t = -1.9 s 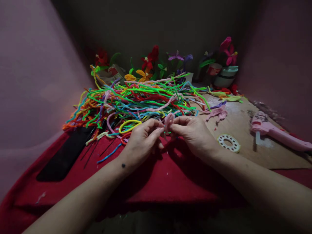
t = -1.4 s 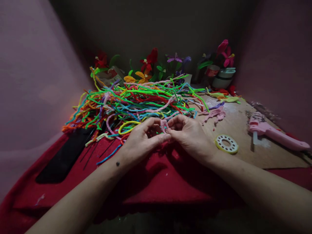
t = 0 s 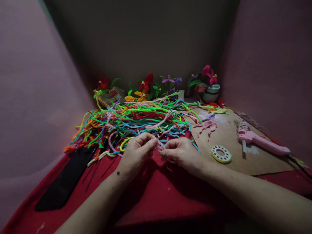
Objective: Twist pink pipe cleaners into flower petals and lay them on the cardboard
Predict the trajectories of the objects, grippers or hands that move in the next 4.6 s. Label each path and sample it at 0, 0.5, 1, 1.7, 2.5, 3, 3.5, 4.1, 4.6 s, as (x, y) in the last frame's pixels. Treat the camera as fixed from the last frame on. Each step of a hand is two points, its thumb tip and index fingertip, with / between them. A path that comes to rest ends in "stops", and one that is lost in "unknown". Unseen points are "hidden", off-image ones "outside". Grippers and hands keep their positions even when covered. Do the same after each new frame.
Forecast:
pink pipe cleaner petal: (160, 146) (162, 152) (159, 152) (159, 157) (162, 145) (167, 140) (169, 137) (171, 136) (168, 140)
left hand: (160, 139)/(159, 143) (161, 146)/(163, 152) (163, 150)/(161, 155) (158, 147)/(156, 153) (158, 138)/(159, 143) (164, 149)/(161, 154) (170, 151)/(165, 151) (170, 152)/(168, 152) (169, 148)/(166, 151)
right hand: (160, 153)/(164, 158) (159, 156)/(163, 164) (159, 160)/(163, 167) (157, 163)/(164, 170) (160, 152)/(165, 159) (164, 143)/(169, 149) (165, 143)/(167, 146) (166, 139)/(170, 145) (167, 137)/(169, 144)

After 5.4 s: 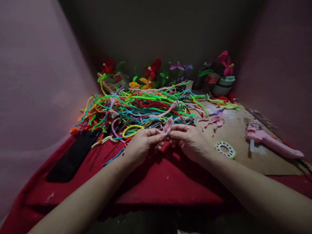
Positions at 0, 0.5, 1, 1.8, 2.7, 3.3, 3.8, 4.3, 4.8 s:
pink pipe cleaner petal: (167, 128) (167, 128) (167, 130) (167, 130) (169, 129) (169, 136) (168, 135) (168, 135) (173, 124)
left hand: (167, 135)/(164, 141) (167, 137)/(164, 142) (167, 139)/(162, 145) (167, 138)/(164, 144) (169, 136)/(168, 144) (171, 139)/(166, 149) (170, 139)/(164, 149) (172, 137)/(164, 149) (173, 135)/(172, 139)
right hand: (169, 134)/(168, 132) (167, 133)/(167, 134) (168, 136)/(168, 136) (167, 136)/(167, 135) (173, 132)/(171, 129) (170, 131)/(168, 128) (170, 129)/(167, 124) (170, 128)/(166, 130) (169, 127)/(167, 131)

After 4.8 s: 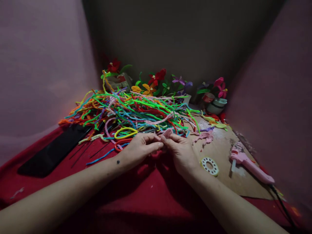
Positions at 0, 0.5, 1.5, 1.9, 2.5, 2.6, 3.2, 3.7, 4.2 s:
pink pipe cleaner petal: (166, 135) (177, 130) (177, 136) (176, 139) (178, 134) (177, 135) (177, 139) (175, 138) (176, 141)
left hand: (165, 145)/(163, 149) (173, 137)/(171, 137) (174, 141)/(171, 144) (172, 143)/(169, 148) (168, 130)/(171, 143) (169, 131)/(173, 148) (170, 143)/(173, 152) (170, 146)/(166, 156) (173, 145)/(168, 156)
right hand: (162, 136)/(160, 141) (172, 131)/(173, 137) (175, 137)/(174, 142) (175, 140)/(174, 144) (177, 136)/(177, 139) (176, 138)/(175, 142) (176, 142)/(173, 147) (172, 140)/(171, 144) (181, 133)/(174, 144)

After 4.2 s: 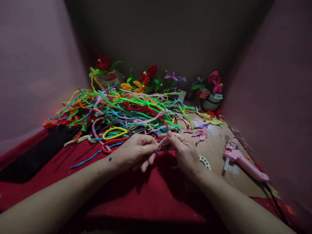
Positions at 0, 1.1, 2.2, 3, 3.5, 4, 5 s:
pink pipe cleaner petal: (165, 141) (198, 129) stops
long pink pipe cleaner: (155, 118) (155, 118) (155, 118) (155, 118) (152, 112) (137, 105) (132, 100)
left hand: (161, 146)/(155, 158) (194, 131)/(192, 136) (190, 128)/(188, 130) (150, 131)/(151, 123) (139, 115)/(135, 117) (117, 105)/(116, 106) (103, 94)/(103, 98)
right hand: (168, 132)/(161, 144) (143, 173)/(149, 172) (147, 169)/(152, 172) (146, 170)/(151, 178) (147, 169)/(152, 176) (146, 169)/(152, 177) (155, 115)/(155, 117)

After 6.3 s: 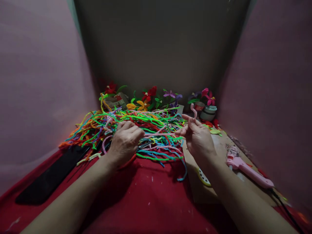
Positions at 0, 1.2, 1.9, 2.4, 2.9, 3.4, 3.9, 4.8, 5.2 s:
long pink pipe cleaner: (171, 135) (180, 133) (180, 134) (183, 140) (184, 138) (188, 139) (190, 139) (180, 143) (172, 144)
scissors with yellow and red handles: (135, 153) (135, 153) (135, 153) (131, 153) (125, 151) (120, 151) (145, 160) (145, 165) (117, 152)
left hand: (142, 135)/(142, 138) (158, 149)/(163, 150) (161, 152)/(163, 155) (124, 154)/(124, 154) (119, 155)/(120, 152) (115, 155)/(117, 159) (140, 168)/(140, 170) (143, 168)/(141, 169) (116, 156)/(111, 159)
right hand: (188, 117)/(182, 116) (166, 143)/(165, 145) (162, 149)/(164, 150) (165, 148)/(165, 151) (170, 142)/(170, 144) (173, 141)/(174, 140) (174, 142)/(174, 143) (163, 151)/(163, 153) (160, 156)/(160, 158)

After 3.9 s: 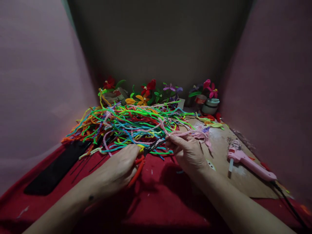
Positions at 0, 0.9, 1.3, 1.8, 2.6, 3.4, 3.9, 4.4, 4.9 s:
long pink pipe cleaner: (188, 133) (178, 137) (170, 138) (150, 124) (167, 134) (155, 136) (153, 134) stops
scissors with yellow and red handles: (142, 154) (143, 159) (116, 146) (116, 150) stops
left hand: (138, 162)/(138, 163) (141, 162)/(140, 163) (115, 150)/(111, 154) (155, 127)/(155, 131) (154, 131)/(155, 131) (159, 134)/(161, 135) (157, 132)/(157, 137) (158, 135)/(160, 135) (161, 139)/(160, 141)
right hand: (171, 136)/(171, 136) (160, 145)/(160, 147) (158, 149)/(158, 152) (153, 166)/(158, 174) (169, 134)/(163, 132) (161, 149)/(159, 158) (163, 141)/(162, 146) (162, 142)/(163, 146) (161, 143)/(161, 145)

